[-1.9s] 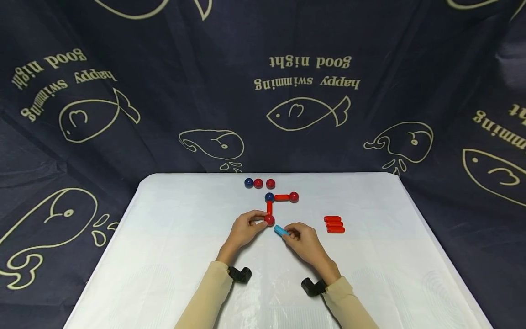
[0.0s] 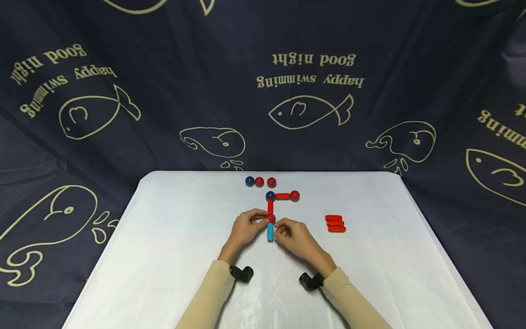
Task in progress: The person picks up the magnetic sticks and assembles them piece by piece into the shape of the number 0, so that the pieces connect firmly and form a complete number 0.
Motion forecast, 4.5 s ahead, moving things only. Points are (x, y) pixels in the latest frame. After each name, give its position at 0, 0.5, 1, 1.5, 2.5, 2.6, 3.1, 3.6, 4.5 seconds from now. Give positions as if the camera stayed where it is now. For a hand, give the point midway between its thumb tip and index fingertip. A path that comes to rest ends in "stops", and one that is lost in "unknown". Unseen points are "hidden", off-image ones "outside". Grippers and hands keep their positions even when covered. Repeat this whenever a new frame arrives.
red magnetic ball: (271, 182) (271, 182) (271, 182) (271, 182) (272, 181) (272, 181) (276, 181) (279, 180) (284, 186)
right hand: (275, 233) (279, 193) (277, 178) (274, 179) (272, 180) (274, 181) (277, 181) (280, 180) (286, 186)

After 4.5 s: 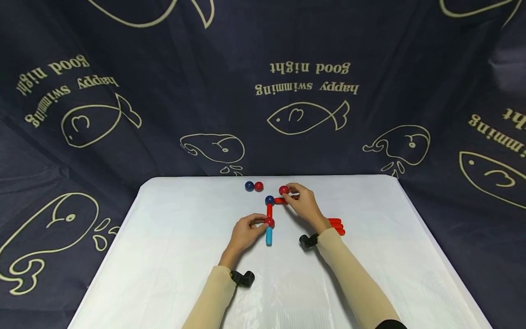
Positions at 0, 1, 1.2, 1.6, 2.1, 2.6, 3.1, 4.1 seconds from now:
red magnetic ball: (284, 190) (285, 216) (284, 225) (278, 238) (271, 249) stops
left hand: (269, 222) (268, 222) (269, 221) (268, 222) (268, 222) (269, 222) (269, 221) (272, 245)
right hand: (285, 191) (286, 218) (285, 226) (280, 239) (272, 252) (274, 253) (273, 252) (276, 247)

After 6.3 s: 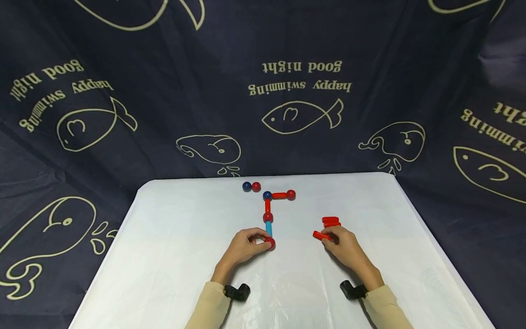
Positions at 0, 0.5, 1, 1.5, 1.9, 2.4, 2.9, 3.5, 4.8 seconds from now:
red magnetic stick: (321, 237) (307, 239) (293, 239) (287, 243) stops
right hand: (324, 239) (310, 242) (294, 241) (289, 244) (286, 245) (285, 241) (277, 219) (261, 192) (259, 187)

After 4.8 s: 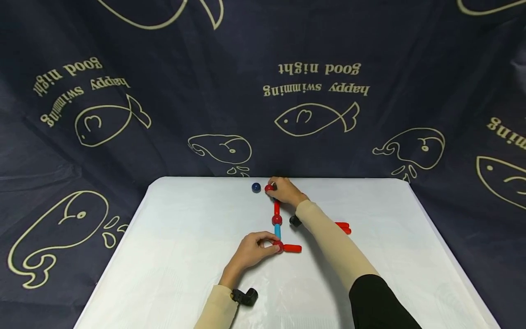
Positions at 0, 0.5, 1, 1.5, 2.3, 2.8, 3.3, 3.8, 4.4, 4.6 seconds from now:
red magnetic ball: (269, 189) (280, 185) (288, 192) (298, 215) (308, 240) (310, 247) stops
right hand: (268, 189) (279, 186) (288, 193) (298, 216) (308, 241) (310, 249) (310, 249) (308, 250) (335, 234) (345, 233)

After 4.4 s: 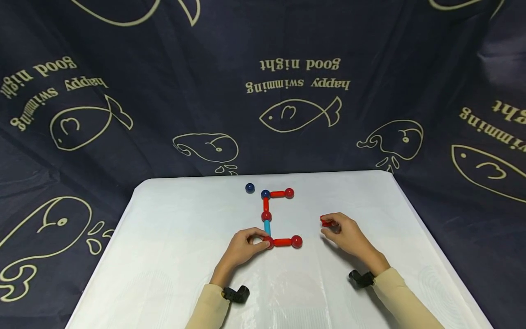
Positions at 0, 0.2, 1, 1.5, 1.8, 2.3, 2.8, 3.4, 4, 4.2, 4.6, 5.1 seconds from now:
red magnetic stick: (327, 224) (327, 224) (325, 226) (321, 225) (318, 225) (313, 221) (300, 219) (296, 222) (294, 228) stops
left hand: (270, 241) (270, 241) (270, 242) (270, 241) (270, 241) (270, 242) (270, 242) (270, 242) (270, 242) (270, 242) (270, 242) (258, 217)
right hand: (324, 227) (333, 225) (329, 229) (321, 227) (320, 227) (313, 222) (301, 219) (297, 220) (298, 226) (299, 230) (297, 242) (296, 243)

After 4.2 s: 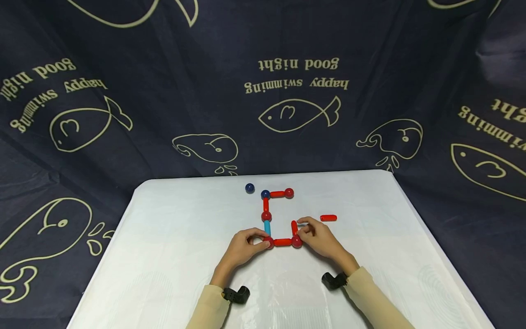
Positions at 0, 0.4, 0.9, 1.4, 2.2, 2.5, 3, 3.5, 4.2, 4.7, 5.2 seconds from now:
dark blue magnetic ball: (250, 188) (250, 188) (250, 188) (250, 188) (249, 188) (250, 189) (256, 187) (262, 187) (272, 196) (282, 205) (288, 209)
left hand: (270, 242) (270, 242) (258, 217) (248, 188) (251, 187) (251, 188) (258, 185) (264, 186) (275, 197) (285, 206) (291, 209)
right hand: (299, 230) (297, 242) stops

